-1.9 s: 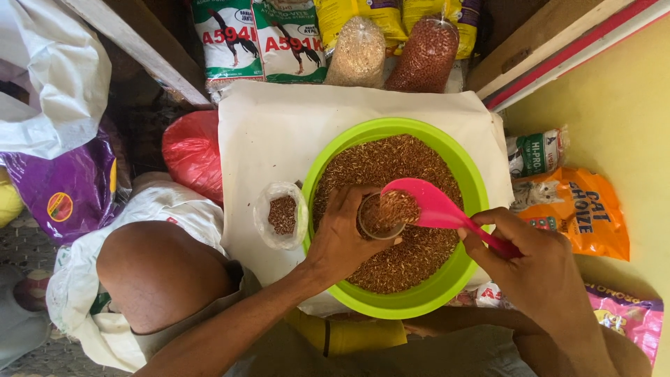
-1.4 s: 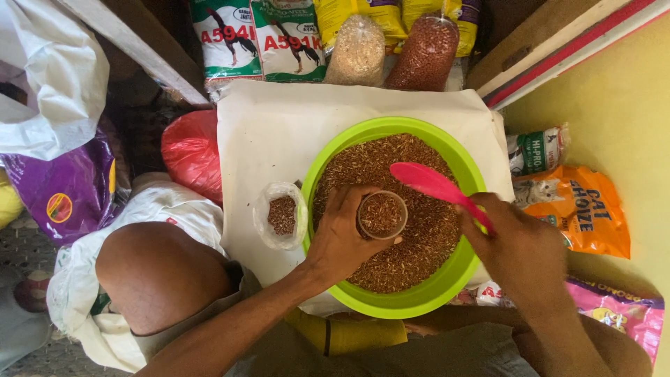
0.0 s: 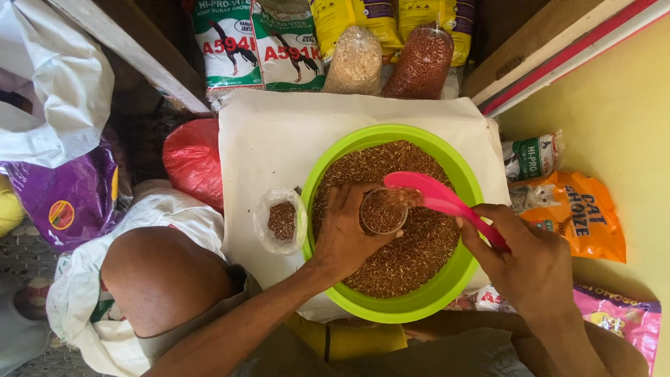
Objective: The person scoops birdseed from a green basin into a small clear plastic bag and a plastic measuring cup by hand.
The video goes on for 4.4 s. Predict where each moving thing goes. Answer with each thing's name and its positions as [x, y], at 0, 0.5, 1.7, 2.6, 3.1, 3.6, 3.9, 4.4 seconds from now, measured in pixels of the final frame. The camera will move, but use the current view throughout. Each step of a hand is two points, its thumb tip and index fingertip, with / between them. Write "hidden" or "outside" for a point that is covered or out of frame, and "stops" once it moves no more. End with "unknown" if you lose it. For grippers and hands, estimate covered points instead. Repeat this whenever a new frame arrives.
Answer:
pink plastic scoop: [439, 197] [420, 219] [443, 192] [428, 203] [437, 198] [435, 198] [412, 226] [406, 221]
left hand: [399, 232]/[379, 188] [398, 232]/[379, 187] [397, 233]/[378, 189] [397, 234]/[376, 188] [398, 232]/[377, 188] [398, 232]/[376, 188] [392, 232]/[377, 187] [395, 238]/[365, 170]
right hand: [462, 228]/[477, 218] [434, 231]/[437, 228] [468, 227]/[482, 222] [448, 228]/[449, 225] [462, 229]/[470, 230] [461, 227]/[474, 218] [446, 251]/[450, 232] [433, 246]/[443, 236]

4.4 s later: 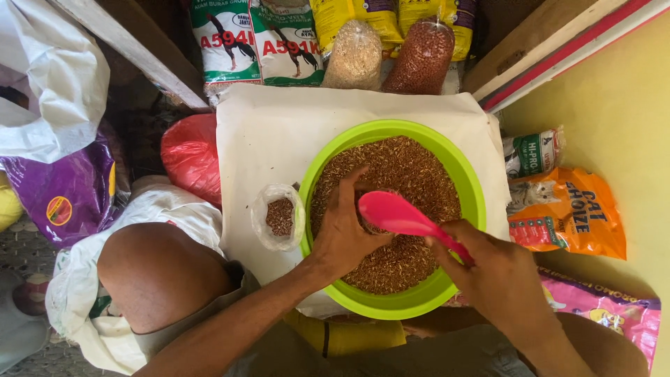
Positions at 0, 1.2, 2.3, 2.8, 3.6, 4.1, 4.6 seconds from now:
pink plastic scoop: [406, 219] [435, 197] [421, 208] [413, 211] stops
clear plastic measuring cup: [377, 216] [384, 212] [380, 215] [378, 217] [391, 217] [401, 217] [369, 222]
left hand: [396, 236]/[365, 167] [396, 235]/[372, 171] [394, 235]/[378, 188] [395, 234]/[377, 185] [402, 242]/[381, 177] [410, 261]/[385, 180] [289, 194]/[261, 165]
right hand: [434, 245]/[444, 234] [457, 231]/[471, 223] [443, 238]/[454, 227] [438, 240]/[442, 240] [414, 239]/[414, 194] [393, 254]/[406, 192] [369, 249]/[368, 189]

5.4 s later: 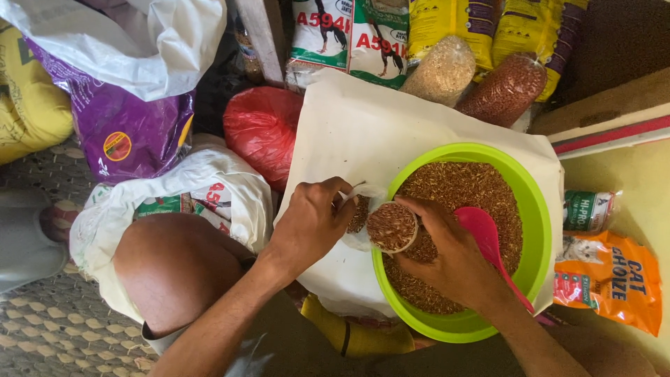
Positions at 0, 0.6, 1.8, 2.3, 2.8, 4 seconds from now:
right hand: [395, 258]/[397, 194] [392, 258]/[392, 190] [392, 254]/[390, 191] [391, 254]/[389, 191] [391, 253]/[390, 192] [392, 247]/[384, 196]

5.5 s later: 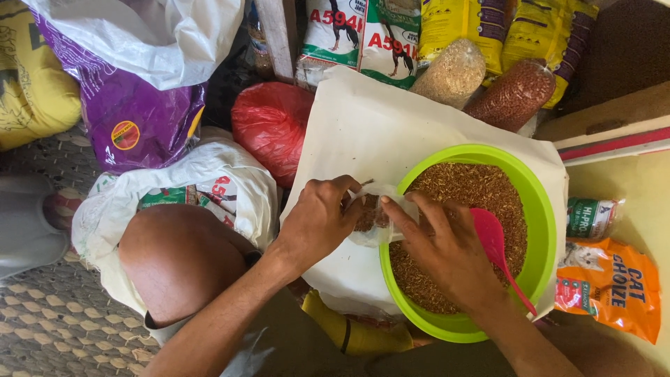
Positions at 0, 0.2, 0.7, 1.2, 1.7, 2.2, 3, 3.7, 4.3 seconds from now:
pink plastic scoop: [490, 241] [490, 241] [490, 241] [490, 241] [490, 241] [490, 241] [494, 221] [547, 235] [533, 223]
clear plastic measuring cup: [395, 217] [391, 216] [382, 215] [423, 206] [449, 208] [445, 225] [462, 228] [454, 234] [457, 234]
left hand: [358, 200]/[361, 193] [357, 199]/[361, 194] [358, 198]/[362, 191] [353, 194]/[361, 197] [379, 193]/[364, 165] [463, 264]/[459, 193] [473, 253]/[464, 196] [461, 263]/[460, 210] [464, 264]/[460, 208]
right hand: [406, 237]/[381, 203] [406, 233]/[379, 209] [409, 235]/[371, 213] [420, 233]/[439, 179] [443, 242]/[473, 193] [449, 256]/[475, 214] [500, 241]/[502, 245] [538, 264]/[540, 265] [522, 254]/[532, 243]

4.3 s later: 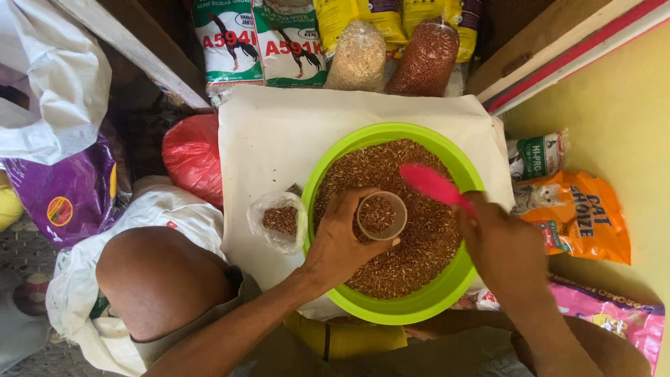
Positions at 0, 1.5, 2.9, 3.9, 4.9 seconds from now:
pink plastic scoop: [437, 187] [409, 201] [436, 193] [438, 207] [420, 225]
right hand: [455, 216]/[461, 202] [431, 215]/[431, 212] [458, 220]/[465, 206] [462, 235]/[462, 227] [429, 232]/[424, 223]

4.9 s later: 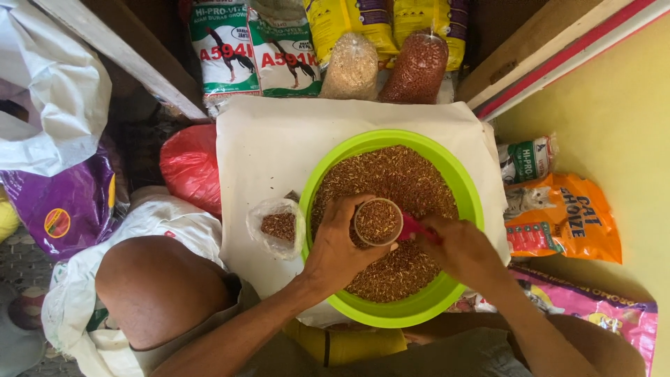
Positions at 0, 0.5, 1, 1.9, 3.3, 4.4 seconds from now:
pink plastic scoop: [412, 227] [440, 192] [426, 209] [432, 202] [398, 229] [425, 207]
right hand: [422, 235]/[418, 227] [456, 218]/[462, 219] [447, 238]/[456, 227] [449, 225]/[452, 223] [425, 253]/[428, 232] [445, 237]/[451, 221]

